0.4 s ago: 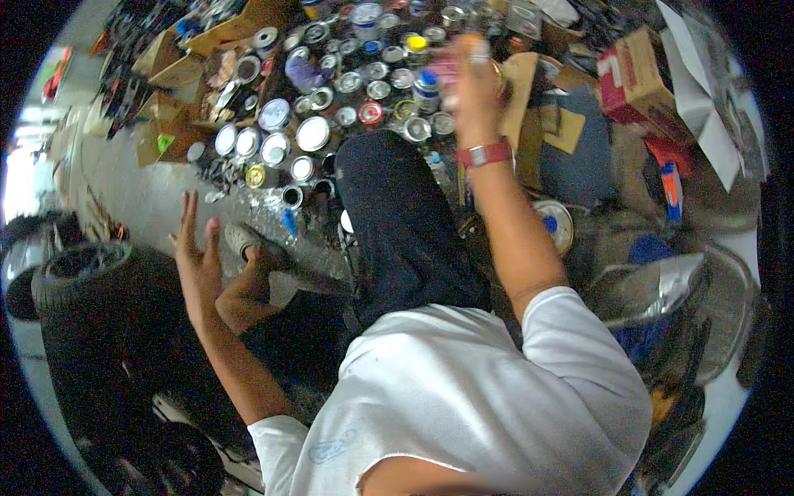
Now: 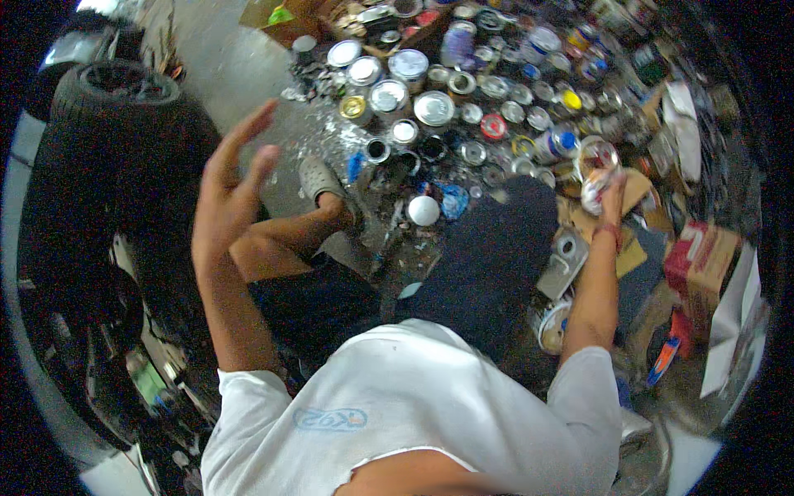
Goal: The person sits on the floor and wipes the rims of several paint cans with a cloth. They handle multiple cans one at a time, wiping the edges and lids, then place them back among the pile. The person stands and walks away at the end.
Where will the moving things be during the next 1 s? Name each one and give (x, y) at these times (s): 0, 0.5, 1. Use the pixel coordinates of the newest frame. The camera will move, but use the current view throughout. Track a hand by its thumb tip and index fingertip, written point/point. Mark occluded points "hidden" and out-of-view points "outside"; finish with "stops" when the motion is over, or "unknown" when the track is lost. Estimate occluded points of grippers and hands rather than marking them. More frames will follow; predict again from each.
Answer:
left hand: (281, 148)/(271, 105) (359, 150)/(361, 101) (304, 167)/(310, 153)
right hand: (623, 172)/(634, 167) (660, 154)/(666, 163) (272, 128)/(287, 107)

